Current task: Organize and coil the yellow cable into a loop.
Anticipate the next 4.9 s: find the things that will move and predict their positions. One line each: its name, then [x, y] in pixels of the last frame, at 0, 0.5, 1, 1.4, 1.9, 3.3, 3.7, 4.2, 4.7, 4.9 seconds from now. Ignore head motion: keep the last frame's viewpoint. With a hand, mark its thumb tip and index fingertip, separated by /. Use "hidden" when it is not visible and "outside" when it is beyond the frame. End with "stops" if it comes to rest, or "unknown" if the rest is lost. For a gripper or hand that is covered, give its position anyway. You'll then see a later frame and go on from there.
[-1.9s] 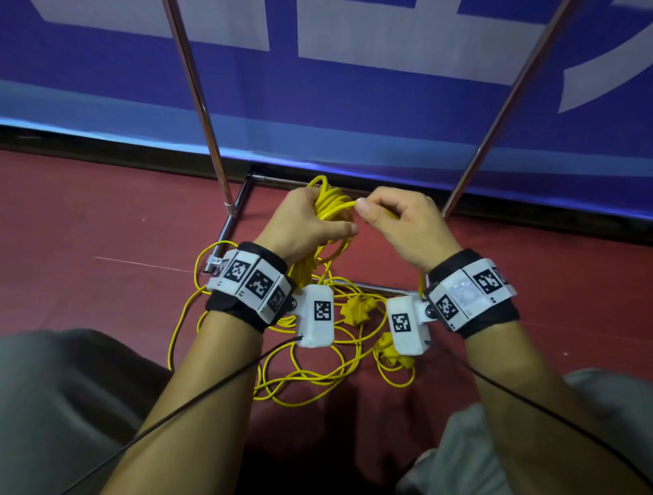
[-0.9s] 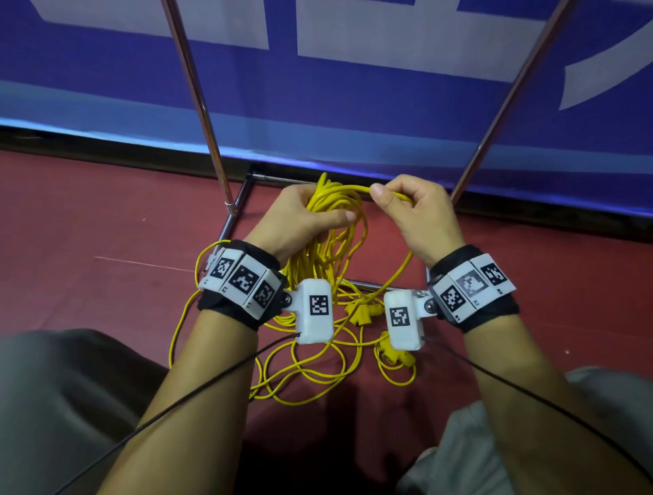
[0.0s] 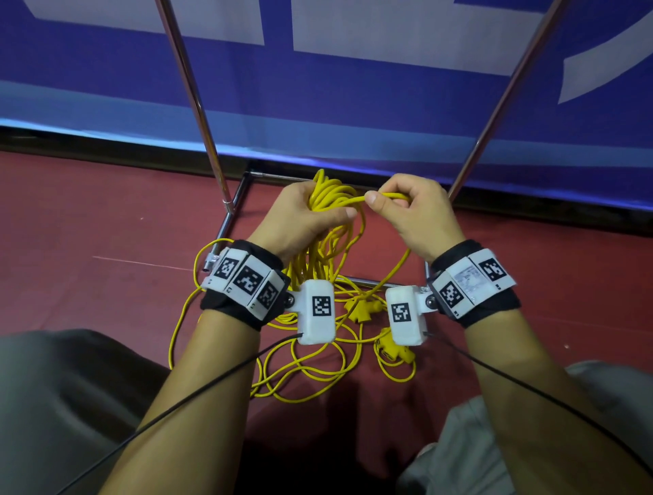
yellow extension cable: [324, 237] [296, 220] [321, 228] [345, 240] [333, 209] [307, 220] [323, 248] [331, 224] [308, 226] [288, 232]
left hand: [353, 210]/[340, 208] [292, 163]/[280, 185] [344, 183]/[343, 196] [377, 215]/[368, 209] [365, 227]/[339, 222] [335, 236]/[314, 231] [349, 229]/[342, 223] [367, 243]/[349, 231] [315, 194]/[307, 195] [315, 209]/[298, 205]
right hand: [367, 191]/[378, 206] [389, 209]/[395, 209] [341, 216]/[338, 213] [371, 203]/[392, 212] [354, 205]/[357, 211] [373, 191]/[384, 213] [388, 194]/[404, 212] [366, 202]/[384, 214] [373, 212]/[379, 236] [389, 185]/[391, 203]

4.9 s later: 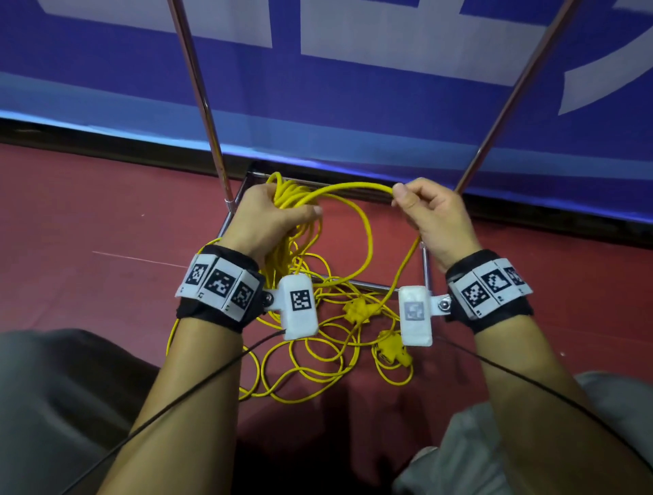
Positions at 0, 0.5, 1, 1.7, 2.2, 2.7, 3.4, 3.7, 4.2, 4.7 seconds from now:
yellow extension cable: [294, 231] [330, 234] [323, 211] [301, 230] [328, 236] [336, 237] [333, 211] [336, 239] [324, 213] [327, 237]
left hand: [321, 209]/[304, 205] [332, 207]/[331, 204] [346, 218]/[335, 214] [323, 202]/[308, 206] [359, 205]/[343, 206] [353, 195]/[355, 209] [362, 225]/[343, 217] [349, 214]/[343, 211] [352, 229]/[331, 218] [336, 215]/[330, 210]
right hand: [394, 187]/[396, 206] [365, 220]/[375, 247] [347, 202]/[356, 219] [396, 224]/[403, 232] [355, 241]/[353, 244] [357, 212]/[374, 212] [381, 200]/[385, 209] [362, 215]/[377, 232] [390, 192]/[403, 208] [374, 220]/[388, 251]

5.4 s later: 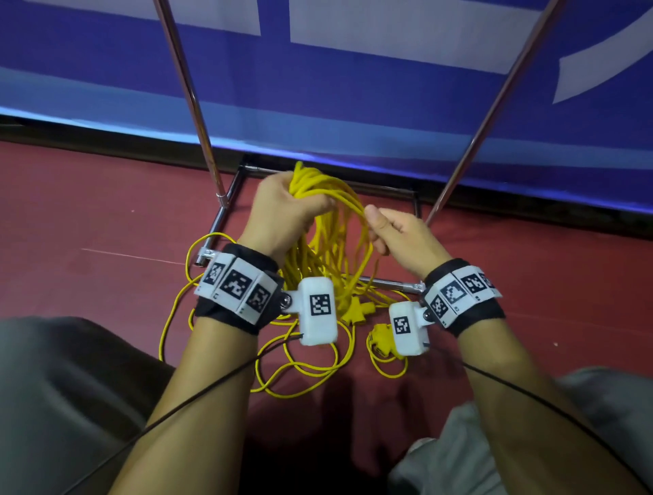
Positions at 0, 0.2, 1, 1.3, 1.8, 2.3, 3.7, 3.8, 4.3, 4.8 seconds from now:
yellow extension cable: [322, 227] [297, 227] [304, 219] [277, 222] [308, 239] [320, 241] [293, 228] [303, 227] [279, 224] [315, 231]
left hand: [333, 205]/[322, 205] [323, 209]/[309, 198] [313, 180]/[305, 178] [302, 197]/[289, 191] [333, 218]/[314, 220] [357, 228]/[342, 215] [314, 200]/[298, 202] [319, 196]/[305, 200] [302, 185]/[285, 187] [327, 204]/[334, 200]
right hand: [367, 209]/[377, 241] [376, 195]/[394, 220] [356, 225]/[370, 253] [391, 175]/[384, 202] [371, 184]/[377, 196] [345, 195]/[365, 196] [384, 174]/[384, 196] [387, 179]/[385, 199] [368, 227]/[366, 225] [343, 200]/[361, 199]

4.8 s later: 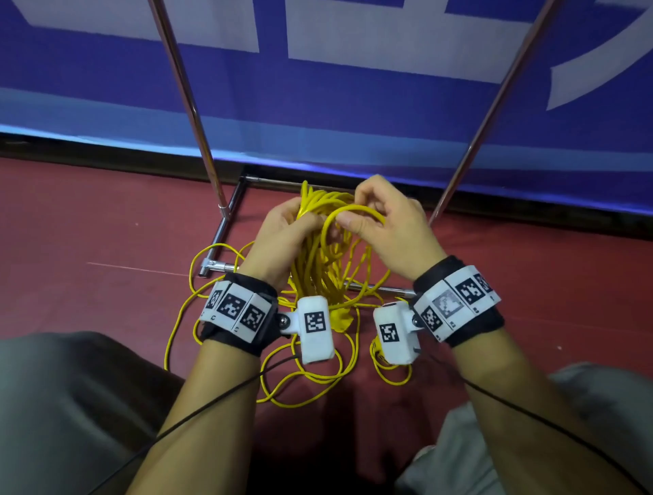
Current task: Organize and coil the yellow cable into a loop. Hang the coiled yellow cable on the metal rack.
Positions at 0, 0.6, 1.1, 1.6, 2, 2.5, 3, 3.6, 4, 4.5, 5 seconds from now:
yellow extension cable: [316, 245] [311, 196] [313, 227] [336, 202] [339, 237] [294, 242] [313, 250] [308, 240] [320, 251] [309, 238] [343, 223]
left hand: [327, 218]/[334, 214] [342, 173]/[336, 153] [333, 205]/[327, 197] [362, 219]/[346, 202] [361, 224]/[360, 205] [316, 225]/[307, 214] [339, 233]/[334, 218] [322, 217]/[318, 213] [351, 235]/[339, 224] [332, 222]/[327, 208] [351, 242]/[349, 225]
right hand: [342, 214]/[359, 213] [387, 184]/[387, 197] [345, 200]/[359, 213] [367, 185]/[374, 201] [361, 192]/[370, 211] [358, 210]/[366, 230] [351, 213]/[363, 223] [372, 201]/[373, 211] [330, 213]/[340, 219] [356, 219]/[354, 214] [328, 259]/[340, 180]

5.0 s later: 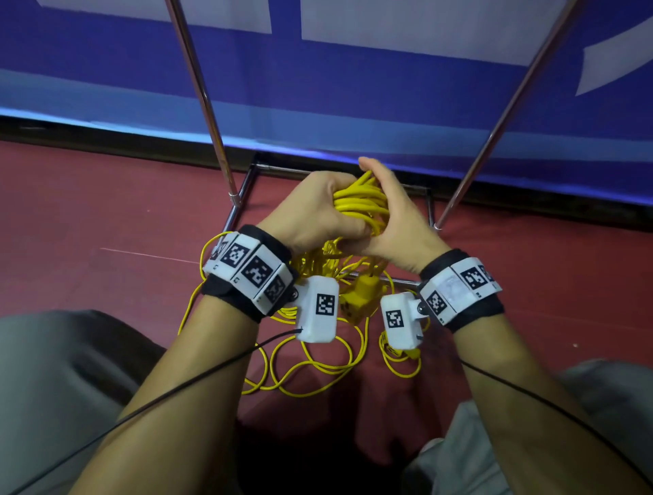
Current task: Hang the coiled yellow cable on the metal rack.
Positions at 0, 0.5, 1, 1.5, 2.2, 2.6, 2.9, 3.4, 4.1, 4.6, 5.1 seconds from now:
yellow extension cable: [357, 212] [353, 242] [360, 194] [393, 134] outside outside outside outside outside outside outside
left hand: [366, 233]/[364, 215] [357, 230]/[352, 209] [339, 176]/[323, 176] [390, 83]/[372, 32] unknown
right hand: [341, 249]/[355, 168] [371, 223]/[380, 208] [400, 212]/[410, 162] [434, 112]/[458, 30] unknown

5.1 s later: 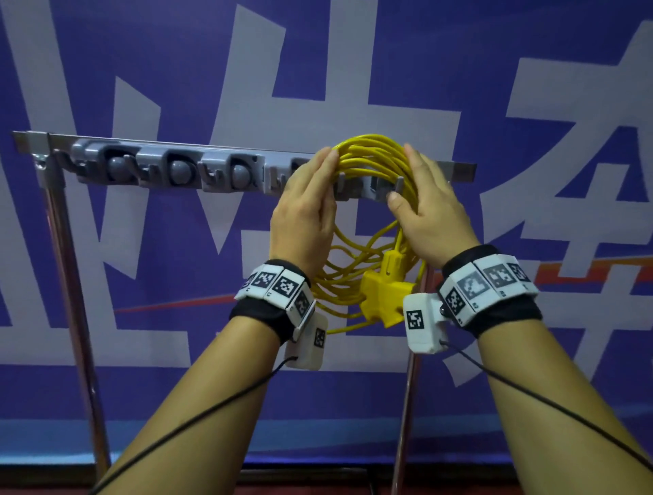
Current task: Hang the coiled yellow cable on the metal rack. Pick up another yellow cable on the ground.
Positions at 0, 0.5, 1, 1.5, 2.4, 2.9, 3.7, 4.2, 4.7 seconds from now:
yellow extension cable: [367, 233] [362, 235] [346, 269] [346, 269] [346, 269] [346, 269] [346, 269] hidden hidden
left hand: [324, 189]/[328, 156] [322, 198]/[318, 160] [260, 343]/[263, 328] outside outside outside outside outside outside
right hand: [394, 190]/[411, 142] [389, 195]/[412, 148] [351, 334]/[353, 317] outside outside outside outside outside outside

